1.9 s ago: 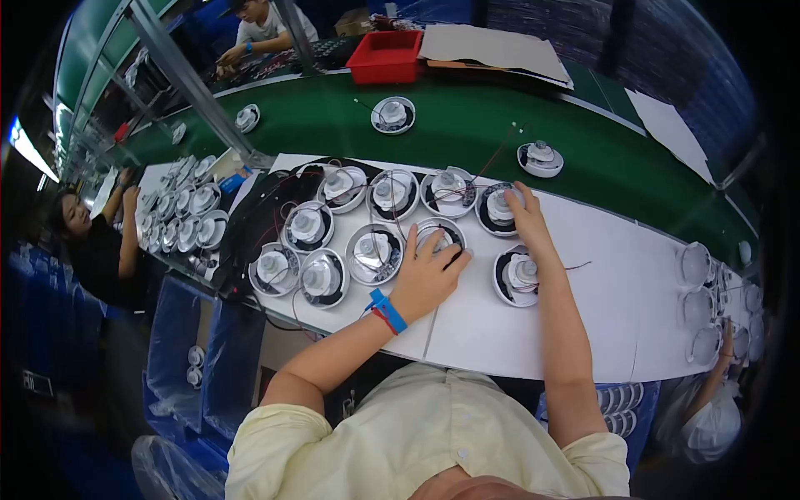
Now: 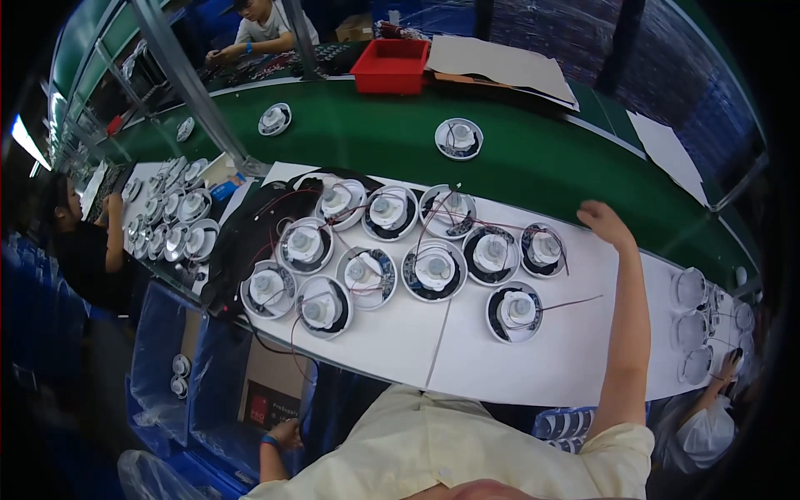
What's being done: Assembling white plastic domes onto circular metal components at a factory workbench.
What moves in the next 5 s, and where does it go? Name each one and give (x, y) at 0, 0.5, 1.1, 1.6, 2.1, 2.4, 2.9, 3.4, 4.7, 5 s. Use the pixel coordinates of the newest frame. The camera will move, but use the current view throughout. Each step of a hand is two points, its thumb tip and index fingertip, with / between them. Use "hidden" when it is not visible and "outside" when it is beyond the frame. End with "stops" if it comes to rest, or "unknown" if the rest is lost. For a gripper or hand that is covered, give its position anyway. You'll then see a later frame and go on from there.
round component with wires: (459, 139) (459, 139) (511, 151) (587, 327) (455, 346) (459, 336) stops
left hand: (301, 423)/(302, 432) (375, 437)/(376, 436) (383, 451)/(385, 448) (311, 395)/(314, 388) (439, 384)/(451, 340) (414, 378)/(411, 374) (517, 447)/(533, 439) (547, 424)/(542, 412) (549, 427)/(544, 423) (551, 432)/(549, 425)
right hand: (580, 214)/(584, 207) (509, 150)/(503, 145) (547, 160)/(541, 157) (597, 313)/(587, 303) (466, 323)/(454, 321) (478, 332)/(472, 322) (572, 453)/(571, 449) (611, 416)/(631, 409) (609, 420)/(618, 404) (616, 432)/(629, 416)

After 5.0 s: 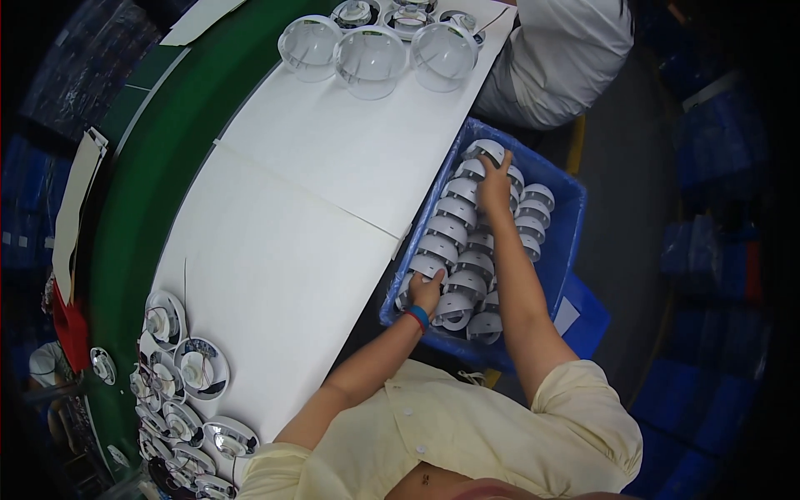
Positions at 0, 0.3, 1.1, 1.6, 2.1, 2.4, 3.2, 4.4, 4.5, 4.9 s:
row of nested white domes: (451, 220) (471, 216) (472, 101) (226, 159) (235, 142) (243, 136) (230, 133) stops
row of nested white domes: (472, 265) (472, 265) (472, 265) (472, 265) (472, 265) (472, 265) (472, 265) (473, 242) (478, 241) (478, 238)
left hand: (443, 271)/(436, 266) (455, 275)/(446, 270) (426, 220)/(402, 202) (207, 252)/(191, 244) (211, 224)/(199, 223) (212, 216)/(192, 205) (443, 301)/(438, 285) (463, 274)/(465, 280) (464, 277)/(466, 283) (469, 281)/(470, 281)
right hand: (490, 185)/(480, 158) (533, 192)/(529, 158) (611, 105)/(640, 71) (331, 91)/(325, 46) (301, 61)/(294, 41) (301, 48)/(301, 33) (520, 210)/(521, 201) (495, 184)/(487, 173) (496, 186)/(490, 175) (514, 189)/(506, 170)

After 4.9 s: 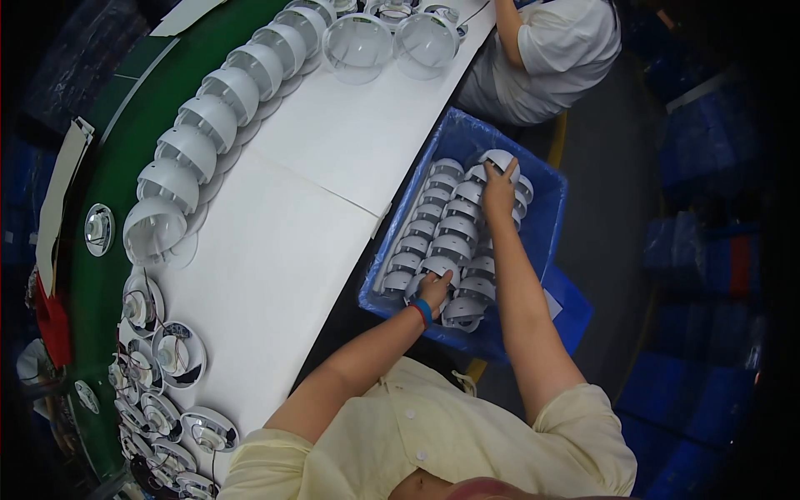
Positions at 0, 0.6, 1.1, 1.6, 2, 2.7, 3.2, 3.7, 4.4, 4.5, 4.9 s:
round component with wires: (99, 230) (99, 230) (99, 230) (99, 230) (99, 230) (99, 230) (149, 125) (135, 142) (93, 424) (105, 428) (132, 445)
row of nested white domes: (460, 227) (541, 183) (354, 144) (262, 168) (244, 155) (194, 217) stops
white plastic dome: hidden (428, 247) (300, 301) (219, 269) (190, 253) (171, 283) stops
left hand: (451, 272)/(452, 273) (488, 247)/(482, 238) (366, 246)/(354, 234) (256, 248)/(244, 249) (233, 221)/(218, 217) (238, 317)/(181, 289) outside/(204, 487) outside (215, 448)/(215, 444) stops
right hand: (495, 181)/(488, 162) (616, 177)/(632, 137) (534, 53)/outside (372, 78)/(366, 42) (355, 54)/(349, 37) (211, 62)/(196, 40) (173, 105)/(169, 104) (169, 93)/(170, 91) (87, 411)/(84, 404) (100, 417)/(98, 412) (129, 440)/(129, 434)

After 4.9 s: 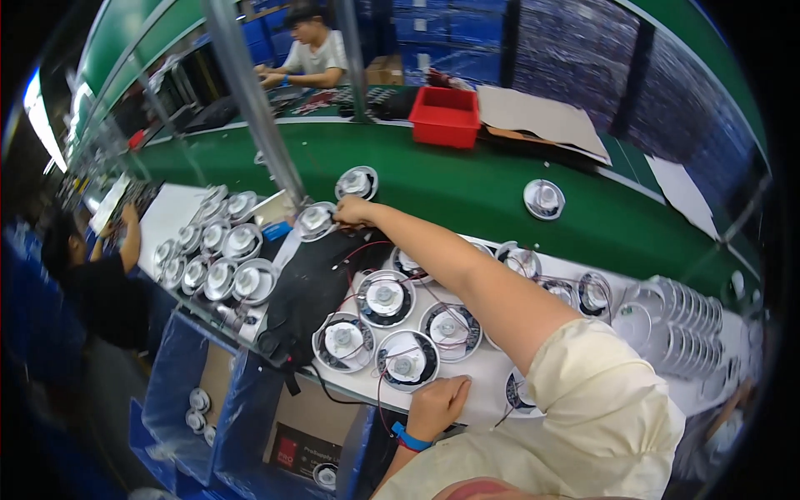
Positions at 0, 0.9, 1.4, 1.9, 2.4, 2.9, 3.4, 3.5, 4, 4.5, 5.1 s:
round component with wires: (522, 391) (522, 391) (522, 391) (522, 391) (522, 391) (522, 391) (536, 351) (532, 350) (531, 364) stops
round component with wires: (544, 199) (526, 189) (278, 240) (269, 254) stops
round component with wires: (356, 184) (356, 184) (356, 184) (356, 184) (412, 201) (494, 151) (643, 299) (629, 343) (571, 403) (555, 397) (555, 397)
white plastic dome: (631, 325) (631, 325) (631, 325) (631, 325) (631, 325) (631, 325) (631, 325) (631, 325) (631, 325) (631, 325) (630, 343)
left hand: (466, 386)/(464, 382) (463, 390)/(461, 384) (464, 386)/(462, 381) (460, 388)/(459, 382) (462, 391)/(461, 387) (510, 421)/(498, 398) (523, 373)/(518, 358) (518, 369)/(513, 351) (489, 400)/(486, 380) (592, 418)/(601, 391) (625, 410)/(632, 393)
right hand: (330, 220)/(335, 221) (537, 196)/(531, 192) (300, 231)/(292, 222) (277, 245)/(285, 241) (427, 206)/(429, 195) (508, 164)/(500, 157) (649, 318)/(643, 292) (636, 356)/(631, 329) (572, 401)/(564, 383) (636, 368)/(642, 349) (618, 378)/(619, 372)

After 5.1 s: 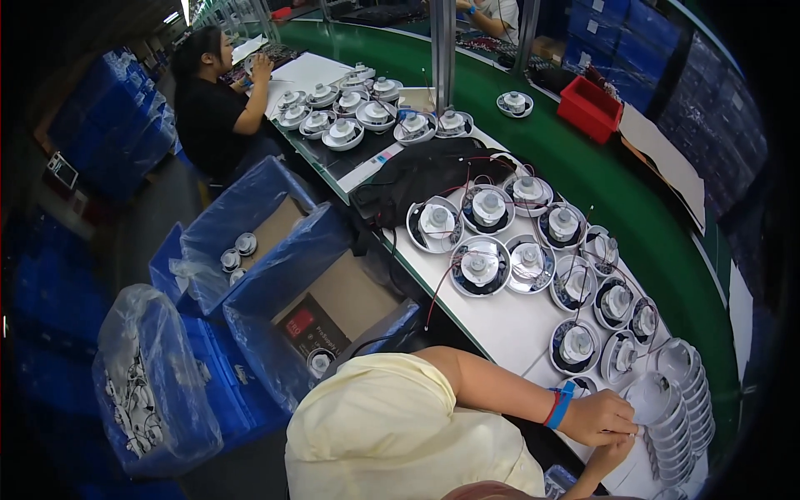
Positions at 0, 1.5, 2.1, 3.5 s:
white plastic dome: (648, 399) (629, 427) (632, 407) (614, 452)
left hand: (617, 445)/(633, 433) (611, 451)/(613, 444) stops
right hand: (617, 428)/(619, 425) (611, 459)/(652, 416) (632, 436)/(630, 420) (628, 462)/(627, 420)

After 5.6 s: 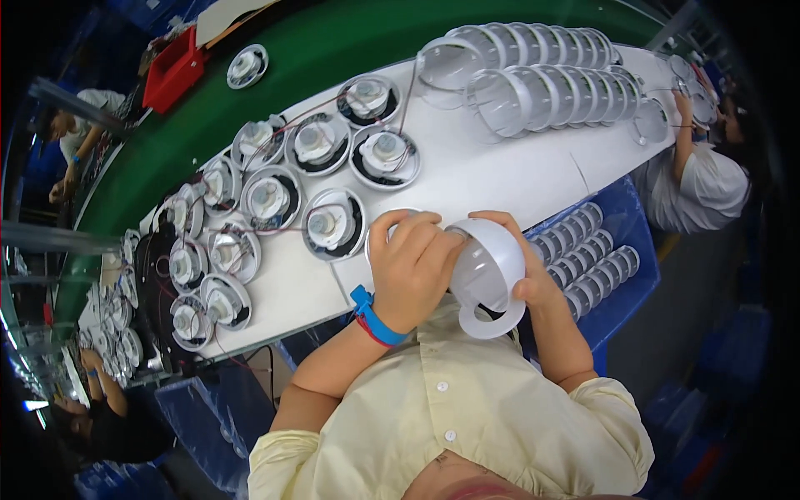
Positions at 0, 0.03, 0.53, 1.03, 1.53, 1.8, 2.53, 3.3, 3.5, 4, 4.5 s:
round component with wires: (385, 235) (385, 235) (385, 235) (426, 245) (428, 218) (421, 215) (404, 217) (254, 74) (262, 74) (270, 37) (270, 37)
round component with wires: (248, 66) (248, 66) (248, 66) (248, 66) (248, 66) (248, 66) (248, 66) (248, 66) (248, 66) (248, 66) (391, 13)
white plastic dome: (485, 262) (484, 262) (495, 240) (494, 249) (471, 232) (458, 222) (414, 213) (247, 71) (256, 70) (266, 33) (266, 33)
left hand: (454, 246)/(452, 243) (449, 246)/(445, 244) (391, 277)/(375, 251) (412, 269)/(394, 224) (444, 247)/(410, 200) (450, 250)/(413, 192) (361, 180)/(411, 165) (411, 194)/(394, 152) (386, 191)/(356, 154) (387, 196)/(386, 172) (381, 192)/(383, 180)
right hand: (514, 293)/(475, 213) (512, 298)/(476, 214) (483, 279)/(498, 199) (480, 291)/(504, 206) (450, 272)/(505, 203) (448, 259)/(499, 190) (426, 250)/(453, 162) (252, 59)/(278, 54) (265, 71)/(290, 45) outside (401, 14)/(403, 13)

